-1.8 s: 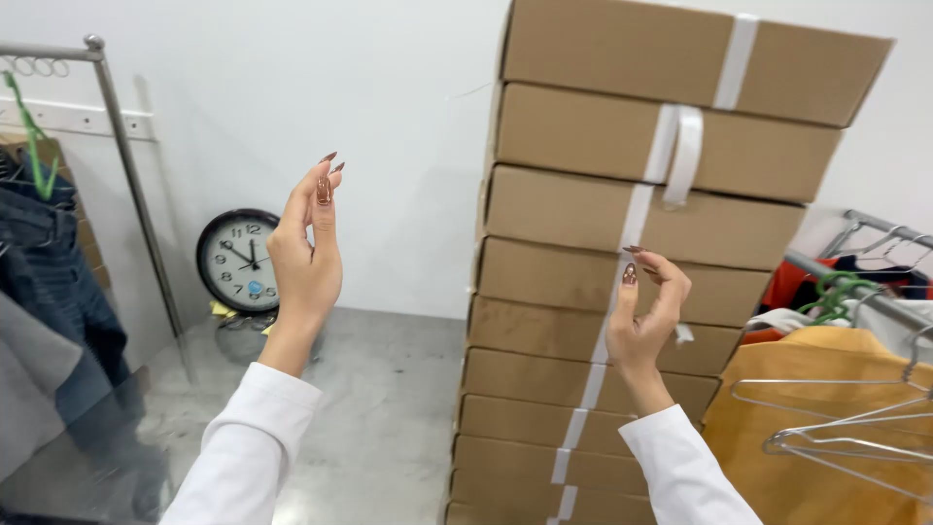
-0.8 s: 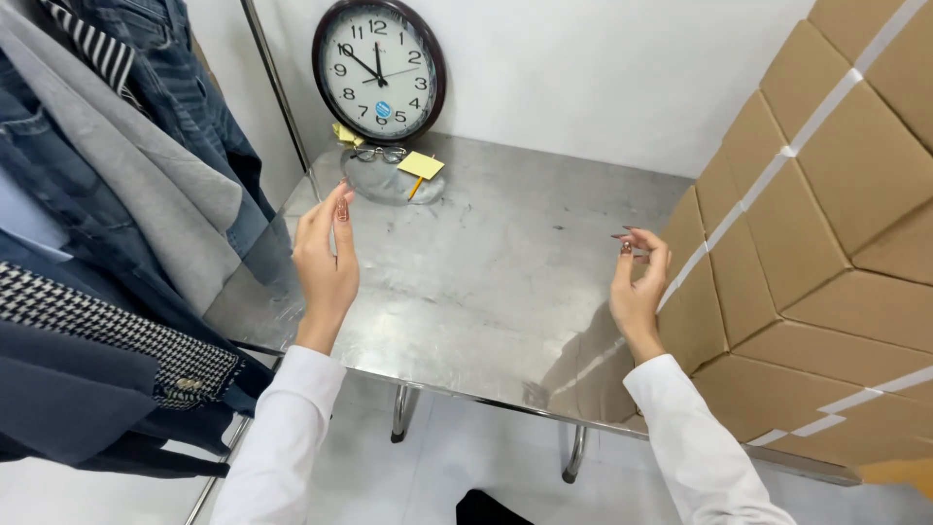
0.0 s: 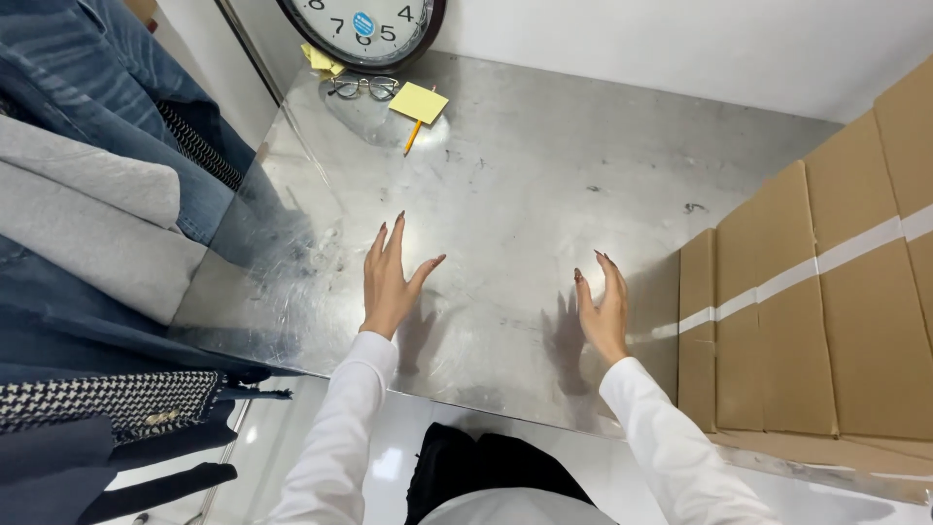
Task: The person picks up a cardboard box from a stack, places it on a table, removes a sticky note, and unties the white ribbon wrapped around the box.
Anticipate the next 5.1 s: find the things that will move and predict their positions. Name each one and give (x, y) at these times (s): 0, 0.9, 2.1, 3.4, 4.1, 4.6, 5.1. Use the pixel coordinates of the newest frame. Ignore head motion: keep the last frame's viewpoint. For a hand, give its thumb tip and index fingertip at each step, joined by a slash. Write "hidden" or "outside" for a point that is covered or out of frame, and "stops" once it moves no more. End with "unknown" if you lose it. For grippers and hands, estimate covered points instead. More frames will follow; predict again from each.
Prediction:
left hand: (438, 258)/(402, 216) (448, 323)/(418, 241) (449, 314)/(420, 243) (648, 524)/(629, 463) unknown
right hand: (581, 280)/(597, 255) (519, 316)/(575, 268) (518, 316)/(569, 274) outside unknown

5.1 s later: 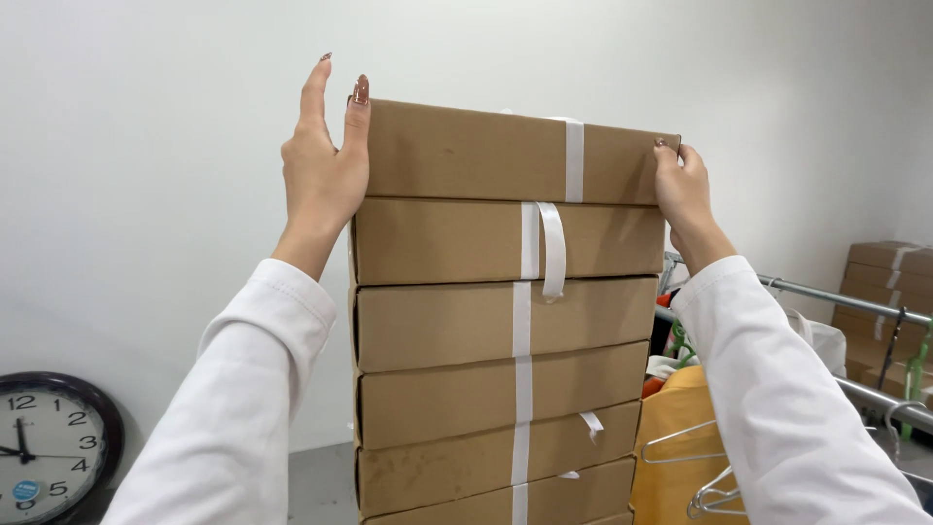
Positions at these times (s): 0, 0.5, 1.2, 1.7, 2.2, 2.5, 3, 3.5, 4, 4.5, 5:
flat brown cardboard box: (518, 155) (509, 160) (416, 86) outside outside outside outside outside outside outside outside
left hand: (359, 93)/(327, 63) (356, 89)/(358, 130) outside/(102, 4) unknown
right hand: (662, 143)/(651, 149) (640, 126)/(648, 142) (587, 60)/(619, 95) (141, 106)/(253, 137) (95, 499)/(161, 469) outside outside outside outside outside outside

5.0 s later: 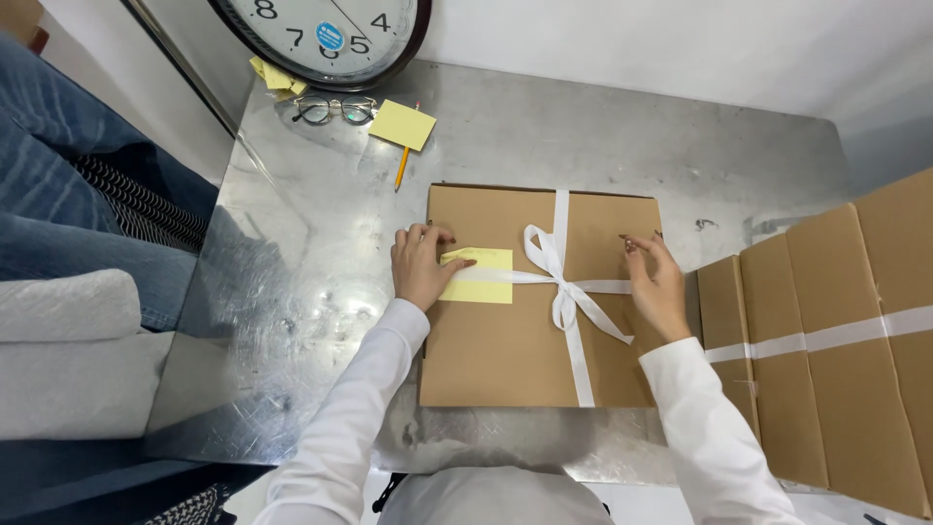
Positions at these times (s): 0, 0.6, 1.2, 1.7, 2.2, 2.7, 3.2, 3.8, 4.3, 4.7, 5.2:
yellow sticky note: (478, 276) (478, 272) (496, 233) (513, 239) (534, 237) (530, 234) (527, 231) (527, 234) (519, 244) (516, 254) (517, 253)
left hand: (465, 266)/(449, 242) (457, 247)/(451, 248) (466, 202)/(464, 204) (478, 201)/(481, 204) (500, 241)/(501, 183) (504, 238)/(513, 200) (503, 236)/(506, 198) (494, 230)/(498, 215) (497, 237)/(498, 226) (491, 234)/(491, 228) (486, 236)/(484, 232)
right hand: (632, 251)/(625, 242) (588, 235)/(578, 224) (554, 212)/(547, 198) (537, 229)/(539, 206) (561, 224)/(567, 203) (563, 224)/(570, 203) (555, 231)/(562, 205) (552, 235)/(554, 215) (551, 233)/(548, 221) (547, 232)/(544, 222) (548, 234)/(547, 232)

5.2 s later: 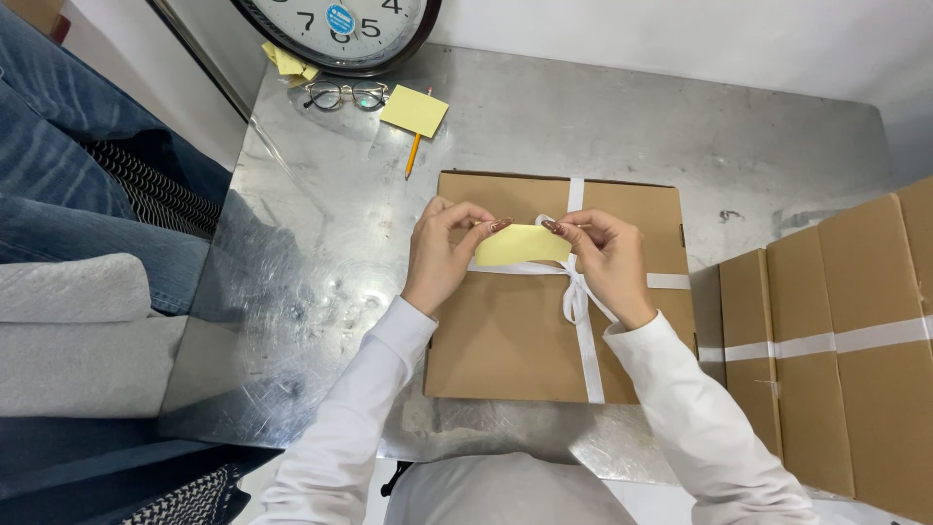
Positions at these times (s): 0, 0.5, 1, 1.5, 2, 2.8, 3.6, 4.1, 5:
yellow sticky note: (522, 245) (522, 250) (521, 260) (525, 260) (520, 255) (502, 227) (472, 143) (482, 137) (482, 137)
left hand: (492, 226)/(491, 222) (502, 231)/(502, 225) (521, 245)/(521, 240) (525, 241)/(528, 234) (514, 240)/(507, 235) (474, 212)/(465, 219) (447, 148)/(449, 151) (446, 144)/(453, 135) (472, 259)/(470, 229)
right hand: (557, 226)/(556, 223) (551, 222)/(553, 219) (547, 228)/(546, 228) (527, 235)/(532, 225) (539, 214)/(535, 216) (515, 195)/(522, 192) (553, 139)/(542, 141) (602, 185)/(594, 184) (592, 298)/(590, 300)

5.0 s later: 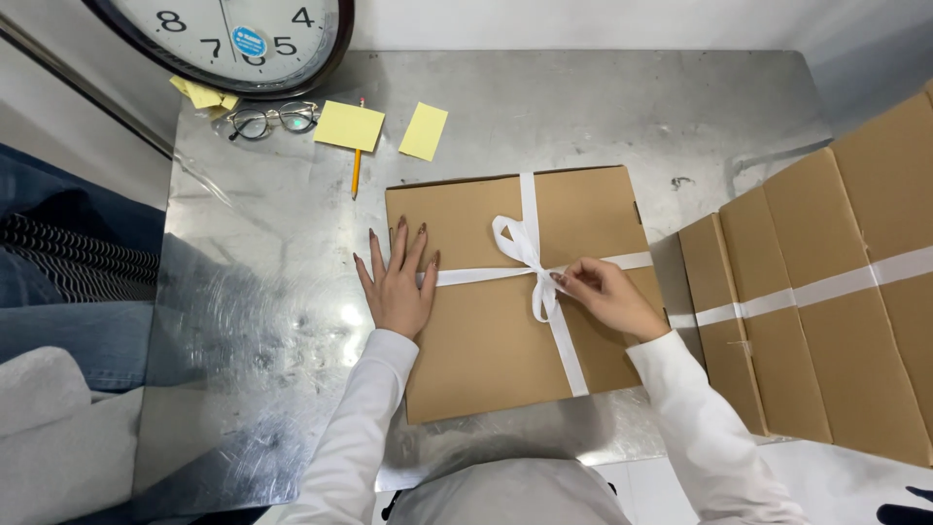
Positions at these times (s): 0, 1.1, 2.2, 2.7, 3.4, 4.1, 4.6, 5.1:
left hand: (431, 263)/(424, 233) (417, 257)/(411, 228) (444, 271)/(433, 239) (445, 273)/(432, 240) (445, 274)/(432, 241) (541, 287)/(534, 263) (540, 270)/(537, 259) (525, 261)/(520, 257)
right hand: (558, 283)/(557, 285) (640, 205)/(684, 188) (557, 252)/(560, 247) (532, 258)/(540, 253) (544, 265)/(553, 260) (554, 255)/(560, 256) (562, 229)/(564, 222) (556, 276)/(558, 268)

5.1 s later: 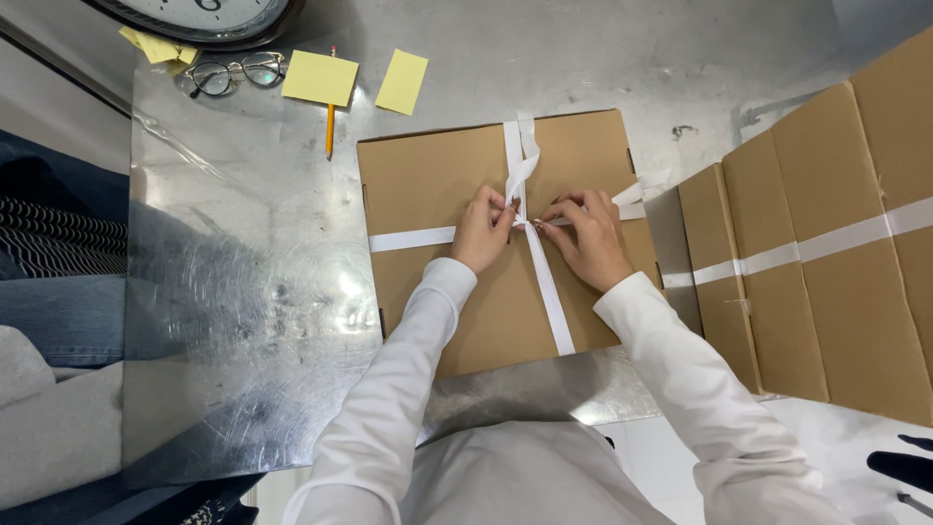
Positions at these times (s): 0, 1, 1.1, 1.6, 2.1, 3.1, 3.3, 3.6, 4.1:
left hand: (513, 211)/(508, 206) (517, 213)/(511, 210) (520, 214)/(512, 210) (514, 218)/(507, 217) (508, 227)/(500, 231) (522, 222)/(514, 225) stops
right hand: (546, 225)/(548, 216) (539, 229)/(543, 222) (542, 227)/(547, 230) (546, 215)/(559, 236) (542, 216)/(552, 235) (542, 213)/(551, 228) (542, 211)/(550, 228) (542, 214)/(545, 224) (536, 224)/(531, 214)

